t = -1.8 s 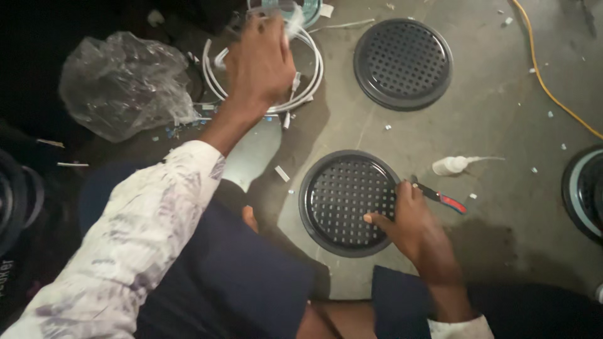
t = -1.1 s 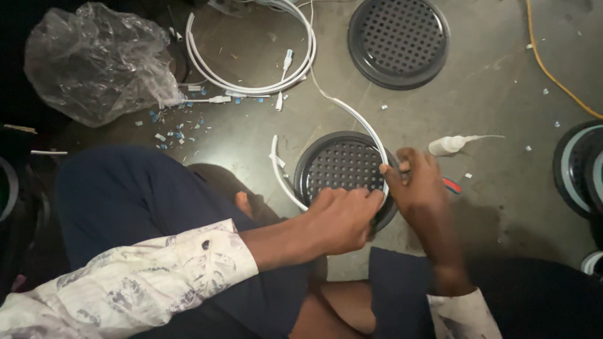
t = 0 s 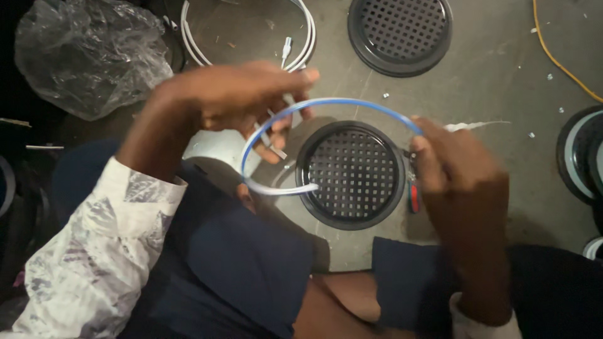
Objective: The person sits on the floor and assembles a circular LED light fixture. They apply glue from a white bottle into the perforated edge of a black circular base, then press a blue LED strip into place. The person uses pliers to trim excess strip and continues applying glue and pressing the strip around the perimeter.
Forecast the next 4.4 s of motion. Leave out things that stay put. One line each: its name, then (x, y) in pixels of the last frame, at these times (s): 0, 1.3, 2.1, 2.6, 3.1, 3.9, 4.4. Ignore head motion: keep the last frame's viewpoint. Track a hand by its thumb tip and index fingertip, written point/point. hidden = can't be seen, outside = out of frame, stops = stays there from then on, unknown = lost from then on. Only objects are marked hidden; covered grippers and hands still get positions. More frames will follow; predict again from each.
blue and white LED strip with wire lead: (306, 103) (233, 152) (233, 156) (231, 156) (229, 158) (220, 161) (219, 166)
white glue bottle with long nozzle: (458, 127) (458, 127) (458, 127) (458, 127) (459, 134) (436, 138) (427, 138)
left hand: (307, 73)/(303, 120) (307, 126)/(310, 112) (342, 129)/(345, 129) (338, 131)/(346, 127) (341, 127)/(347, 126) (337, 136)/(347, 123) (333, 138)/(346, 127)
right hand: (419, 135)/(415, 116) (408, 160)/(414, 160) (357, 235)/(354, 165) (356, 211)/(368, 166) (448, 142)/(459, 131) (436, 147)/(453, 132) (432, 147)/(445, 128)

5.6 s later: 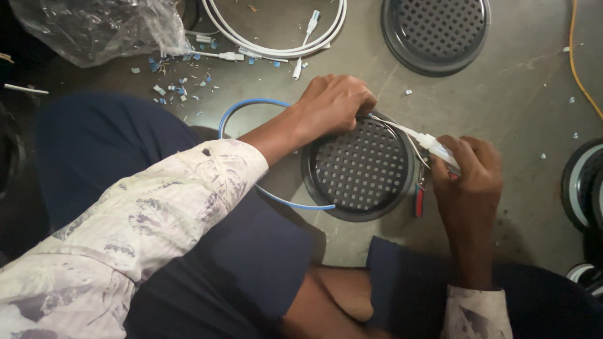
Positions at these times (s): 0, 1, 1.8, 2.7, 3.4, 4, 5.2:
blue and white LED strip with wire lead: (222, 130) (221, 129) (222, 129) (343, 213) (319, 201) (311, 182) (348, 217)
white glue bottle with long nozzle: (439, 151) (489, 136) (479, 143) stops
right hand: (439, 156)/(444, 144) (479, 148)/(494, 139) (366, 194)/(370, 188) (474, 158)/(466, 160) (320, 215)/(326, 196) (327, 210)/(314, 189) (377, 112)/(377, 109)

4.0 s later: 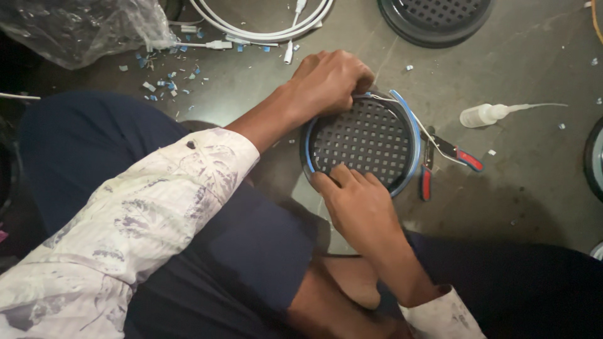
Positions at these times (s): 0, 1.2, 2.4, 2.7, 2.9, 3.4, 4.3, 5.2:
blue and white LED strip with wire lead: (311, 169) (351, 202) (352, 203) stops
left hand: (343, 92)/(354, 90) (350, 91)/(361, 88) (346, 90)/(359, 89) (343, 96)/(353, 87) (342, 96)/(354, 87) (340, 97)/(353, 88) (342, 101)/(368, 84) (340, 101)/(367, 88)
right hand: (328, 197)/(314, 176) (374, 90)/(373, 86) (372, 101)/(371, 93) (373, 100)/(373, 90) (374, 99)/(375, 90) stops

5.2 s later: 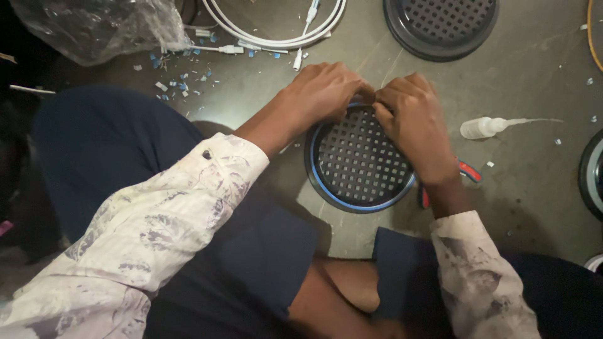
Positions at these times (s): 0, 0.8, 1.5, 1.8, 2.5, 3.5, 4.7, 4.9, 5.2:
blue and white LED strip with wire lead: (352, 207) (351, 206) (351, 202) (351, 201) (357, 195) (352, 192) stops
black perforated circular base: (362, 155) (362, 155) (363, 150) (363, 150) (373, 146) (371, 142) stops
white glue bottle with long nozzle: (482, 127) (482, 127) (482, 127) (482, 127) (482, 127) (473, 113) (443, 103) (430, 105) (424, 104)
left hand: (344, 103)/(370, 91) (339, 110)/(369, 94) (332, 114)/(365, 92) (325, 116)/(354, 95) (333, 103)/(338, 88) (335, 99)/(350, 87) (341, 102)/(357, 86) (342, 98)/(357, 85) (342, 96)/(357, 85)
right hand: (377, 106)/(377, 98) (384, 105)/(378, 96) (417, 159)/(430, 150) (415, 156)/(422, 147) (420, 161)/(427, 169) (464, 140)/(494, 116) (464, 120)/(453, 100) (452, 123)/(443, 101) (448, 121)/(437, 102)

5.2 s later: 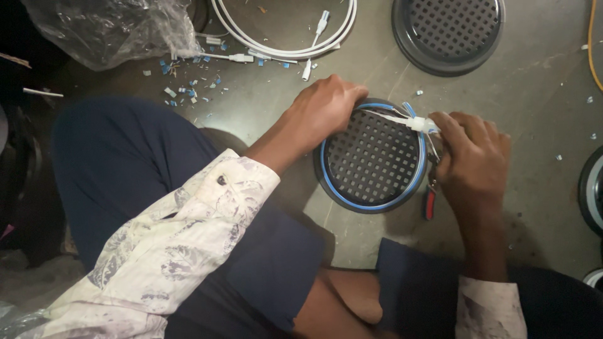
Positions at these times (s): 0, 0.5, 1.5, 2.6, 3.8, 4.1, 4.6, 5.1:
blue and white LED strip with wire lead: (347, 203) (345, 202) (340, 191) (325, 176) (324, 173) (325, 173) (324, 171) (329, 173)
white glue bottle with long nozzle: (424, 124) (428, 125) (443, 137) (437, 118) (429, 115) (441, 121) (457, 121) (460, 123)
red and black handled pliers: (432, 186) (432, 186) (433, 203) (445, 220) stops
left hand: (344, 111)/(359, 100) (343, 112)/(356, 102) (344, 107)/(341, 95) (347, 96)/(358, 93) (348, 94)/(359, 93) (347, 94)/(357, 93) (341, 94)/(347, 88) (328, 112)/(331, 113)
right hand: (446, 139)/(436, 121) (452, 143)/(441, 122) (443, 146)/(447, 133) (450, 128)/(447, 113) (451, 130)/(445, 113) (455, 128)/(453, 117) (464, 129)/(465, 117) (463, 131)/(466, 117)

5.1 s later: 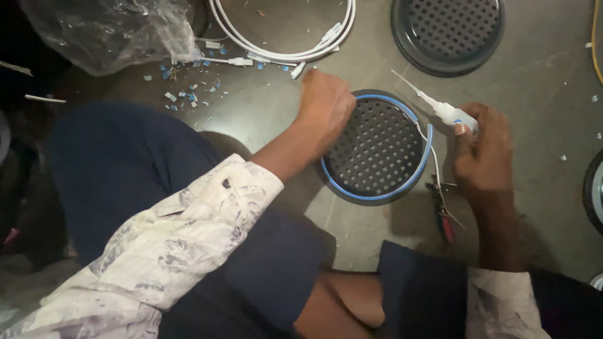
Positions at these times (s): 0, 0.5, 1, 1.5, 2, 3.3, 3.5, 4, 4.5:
blue and white LED strip with wire lead: (328, 172) (330, 167) (326, 135) (328, 140) (330, 140) (329, 151) (328, 152) (318, 134) (318, 132)
white glue bottle with long nozzle: (456, 118) (451, 129) (447, 150) (464, 135) (448, 119) (463, 123) (446, 126) (432, 166) (458, 149)
red and black handled pliers: (442, 207) (442, 207) (442, 207) (442, 207) (442, 207) (442, 207) (442, 207) (474, 196) (446, 223)
left hand: (325, 112)/(328, 113) (323, 118)/(322, 111) (349, 89)/(348, 83) (347, 103)/(359, 97) (348, 106)/(361, 97) (350, 129)/(359, 97) (359, 128)/(358, 99) (353, 102)/(372, 88) (343, 102)/(362, 94)
right hand: (460, 126)/(462, 112) (455, 136)/(457, 127) (452, 156)/(454, 152) (469, 142)/(470, 131) (460, 128)/(456, 113) (466, 130)/(468, 117) (451, 138)/(456, 127) (435, 174)/(438, 164) (460, 153)/(460, 144)

